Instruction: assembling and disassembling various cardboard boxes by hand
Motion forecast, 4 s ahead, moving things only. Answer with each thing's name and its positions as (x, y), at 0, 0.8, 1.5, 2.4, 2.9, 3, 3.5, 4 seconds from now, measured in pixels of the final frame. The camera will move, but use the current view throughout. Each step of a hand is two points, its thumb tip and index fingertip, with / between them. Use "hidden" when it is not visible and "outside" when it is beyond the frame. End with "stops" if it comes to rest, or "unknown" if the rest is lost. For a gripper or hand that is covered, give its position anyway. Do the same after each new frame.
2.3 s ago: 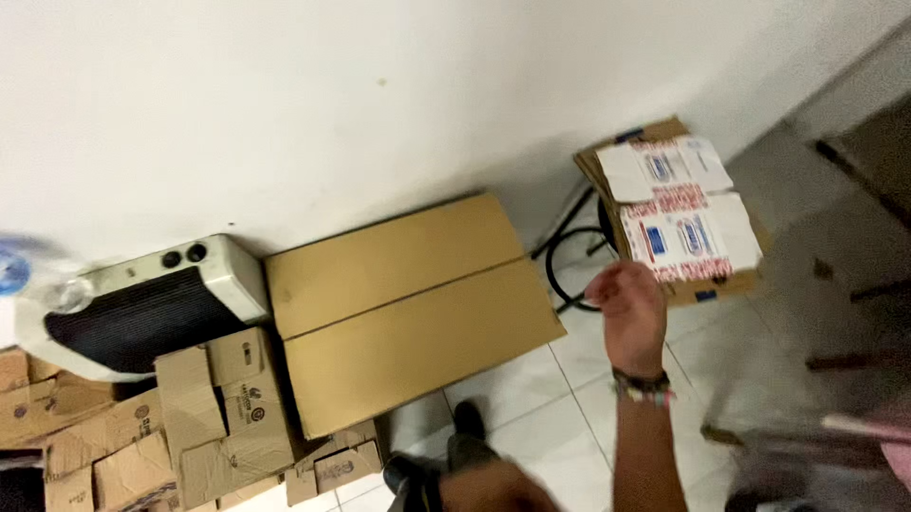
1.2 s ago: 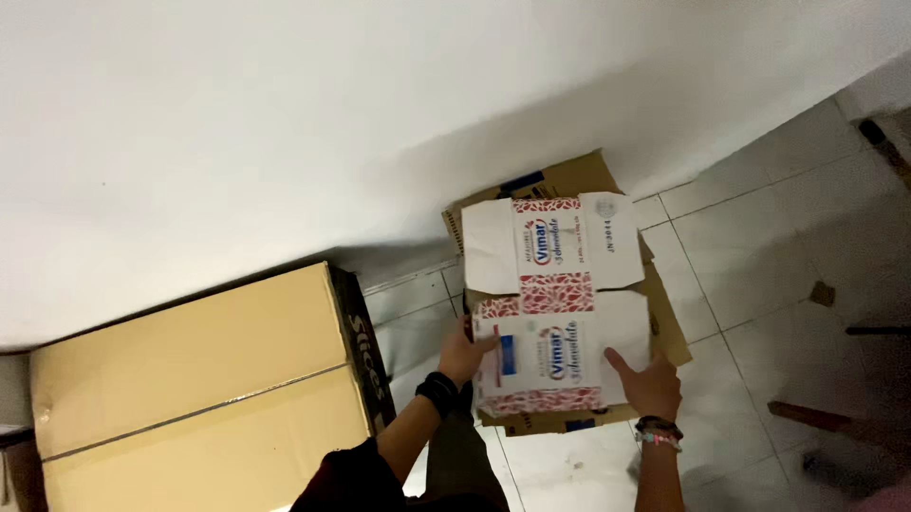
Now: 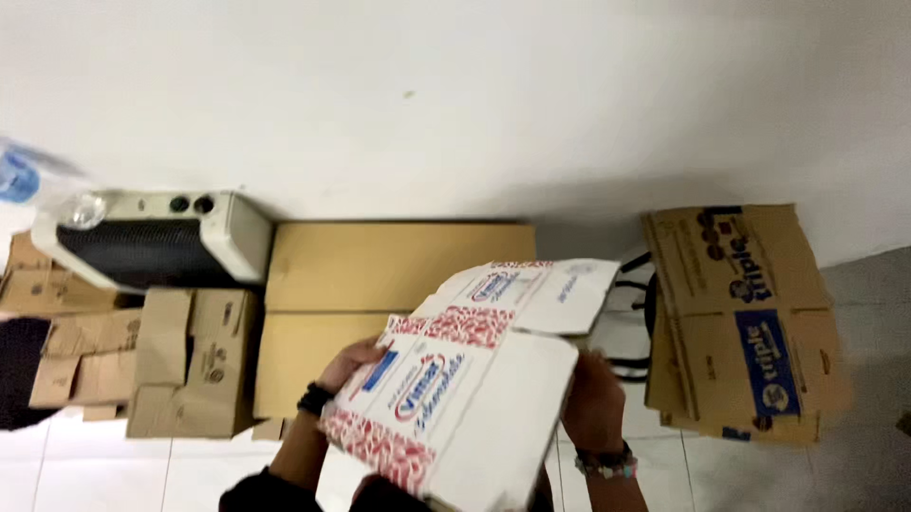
white Vimar cardboard box with red pattern: (470, 370) (444, 351) (484, 326) (433, 327) (424, 362) (419, 358) (405, 349) (396, 350)
left hand: (387, 355)/(414, 340) (438, 366)/(431, 327) (500, 418)/(465, 371) (365, 359)/(364, 336) (342, 357)/(340, 340) (347, 356)/(340, 336) (388, 381)/(364, 310) (393, 432)/(407, 357)
right hand: (558, 369)/(557, 346) (527, 356)/(517, 342) (540, 339)/(539, 348) (497, 317)/(551, 258) (497, 308)/(491, 241) (465, 308)/(478, 245) (430, 311)/(439, 273) (458, 328)/(456, 304)

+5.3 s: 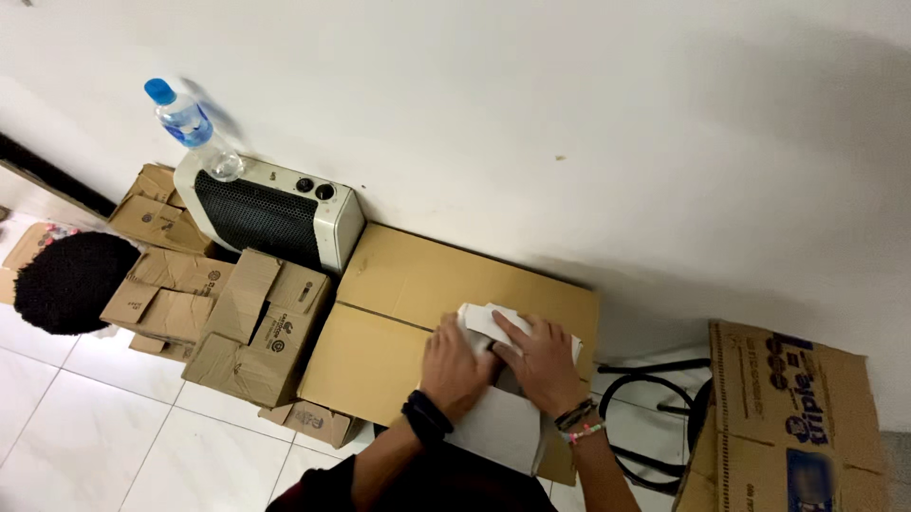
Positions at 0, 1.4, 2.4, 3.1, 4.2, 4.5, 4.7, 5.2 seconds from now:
white Vimar cardboard box with red pattern: (505, 384) (507, 375) (502, 405) (494, 386) (468, 364) (477, 374) (478, 370) (498, 371)
left hand: (489, 354)/(455, 313) (472, 417)/(436, 395) (530, 414)/(541, 355) (547, 363)/(521, 357) (426, 369)/(419, 329) (430, 390)/(434, 350) (427, 376)/(434, 346) (449, 366)/(432, 349)
right hand: (493, 342)/(495, 314) (519, 361)/(538, 303) (539, 375)/(559, 354) (511, 398)/(539, 368) (527, 410)/(536, 374) (495, 417)/(503, 390) (516, 375)/(549, 345) (504, 358)/(521, 335)

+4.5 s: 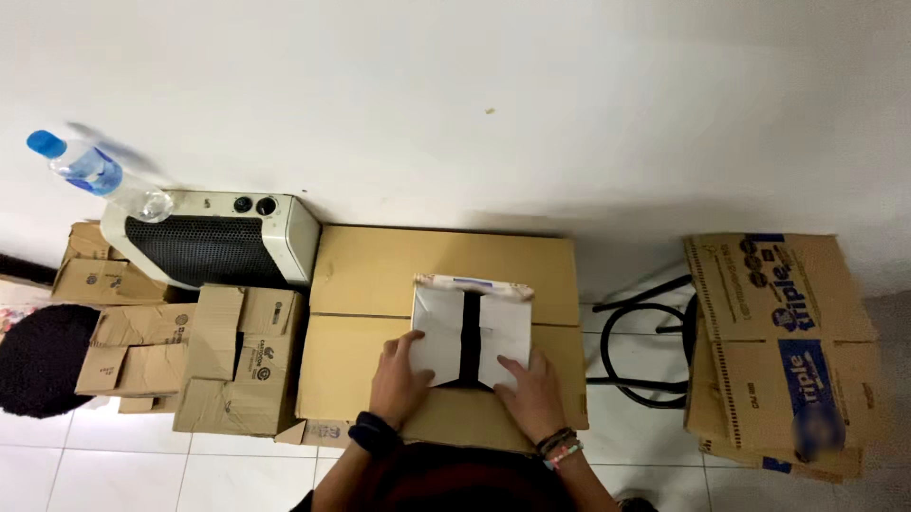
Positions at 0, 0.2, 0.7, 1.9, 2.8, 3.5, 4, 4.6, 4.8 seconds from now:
white Vimar cardboard box with red pattern: (470, 348) (468, 345) (488, 341) (493, 356) (492, 358) (511, 372) (512, 372) stops
left hand: (427, 377)/(422, 336) (421, 364)/(421, 332) (439, 349)/(419, 336) (461, 319)/(444, 296) (488, 330)/(467, 288) (486, 386)/(458, 403) (532, 367)/(526, 306) (532, 322)/(523, 306) (539, 341)/(531, 307)
right hand: (497, 385)/(499, 357) (506, 340)/(531, 303) (490, 327)/(503, 300) (468, 354)/(465, 307) (503, 347)/(477, 329) (505, 310)/(536, 272) (522, 319)/(548, 297) (531, 335)/(549, 301) (539, 347)/(548, 324)

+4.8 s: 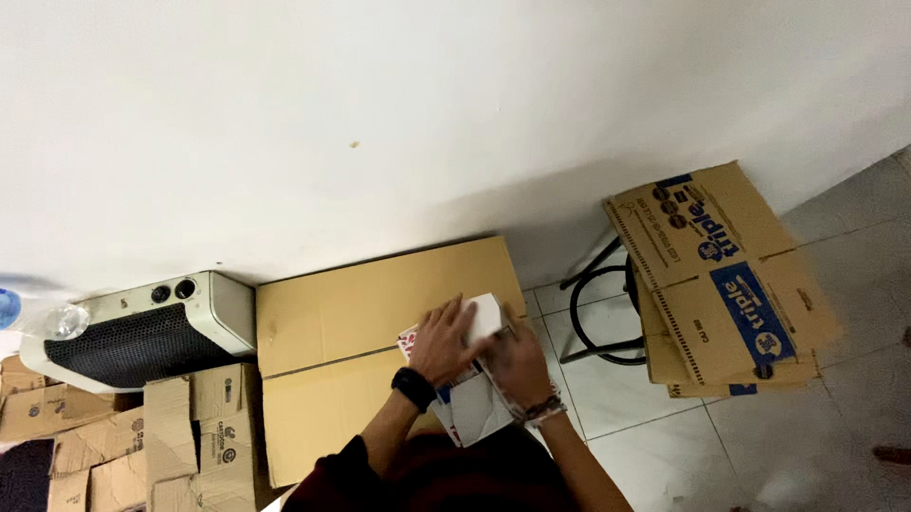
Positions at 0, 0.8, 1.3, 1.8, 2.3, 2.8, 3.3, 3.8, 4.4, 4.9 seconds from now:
white Vimar cardboard box with red pattern: (467, 370) (463, 363) (400, 380) (335, 433) (230, 490) outside (28, 492) (21, 493) outside outside
left hand: (487, 339)/(474, 308) (428, 376)/(408, 340) (359, 400)/(347, 397) (304, 451)/(304, 436) (227, 511)/(220, 492) outside (98, 500)/(114, 503) (48, 507)/(40, 494) (50, 500)/(24, 504) outside
right hand: (487, 345)/(490, 321) (516, 342)/(496, 352) (493, 344)/(476, 341) (430, 386)/(427, 359) (318, 398)/(330, 361) (8, 446)/(1, 423) (97, 424)/(98, 405) (125, 433)/(170, 379) (134, 435)/(180, 397) (352, 298)/(342, 304)

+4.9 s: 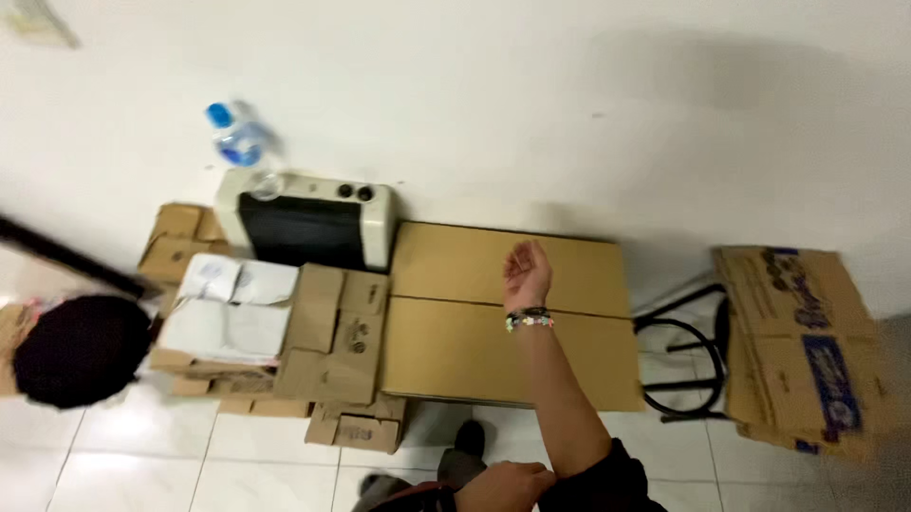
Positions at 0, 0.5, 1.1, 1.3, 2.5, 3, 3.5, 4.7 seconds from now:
brown cardboard box with blue Triple print: (800, 338) (800, 338) (800, 338) (778, 343) (791, 385) (578, 403) (506, 411) (487, 363)
left hand: (548, 510)/(549, 496) outside (686, 310)/(675, 303) (686, 274)/(674, 261) (702, 277)/(677, 246) (425, 321)/(447, 317) (369, 415)/(362, 350) (355, 317)/(385, 325)
right hand: (533, 241)/(523, 243) (778, 376)/(762, 373) (789, 466)/(782, 466) (762, 455)/(764, 447) (840, 476)/(830, 462) (677, 398)/(661, 366) (626, 421)/(619, 372) (567, 381)/(577, 348)

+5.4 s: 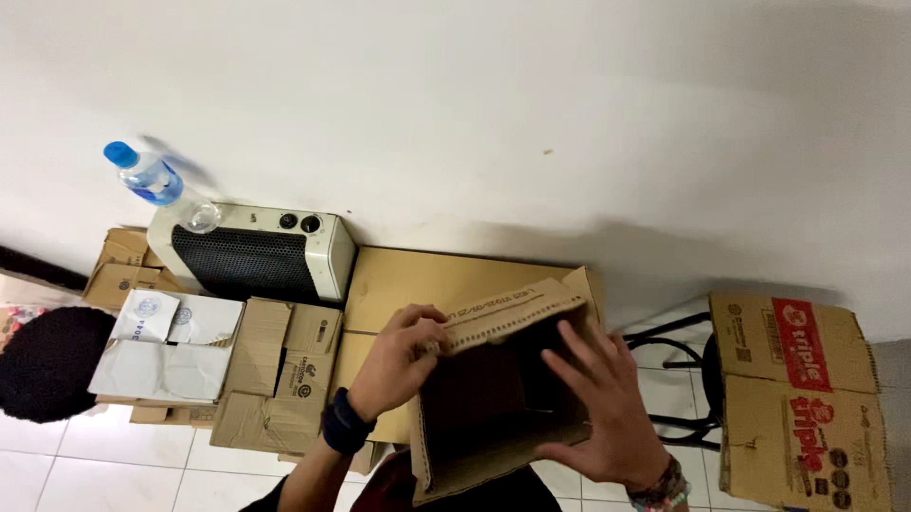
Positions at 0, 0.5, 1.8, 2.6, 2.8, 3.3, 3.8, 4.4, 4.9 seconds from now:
brown cardboard box with blue Triple print: (501, 381) (488, 372) (470, 360) (484, 364) (488, 353) (494, 358) (479, 358) stops
left hand: (426, 360)/(445, 353) (448, 357)/(455, 312) (385, 302)/(388, 313) (480, 317)/(445, 289) (487, 322)/(451, 279) (501, 321)/(472, 275) (466, 302)/(452, 285) (433, 299)/(431, 294) (476, 309)/(438, 290)
right hand: (531, 452)/(544, 351) (495, 386)/(512, 351) (511, 335)/(511, 329) (502, 324)/(500, 292) (496, 309)/(489, 280) (514, 315)/(488, 286) (520, 331)/(503, 311) (497, 344)/(492, 332) (546, 325)/(556, 314)

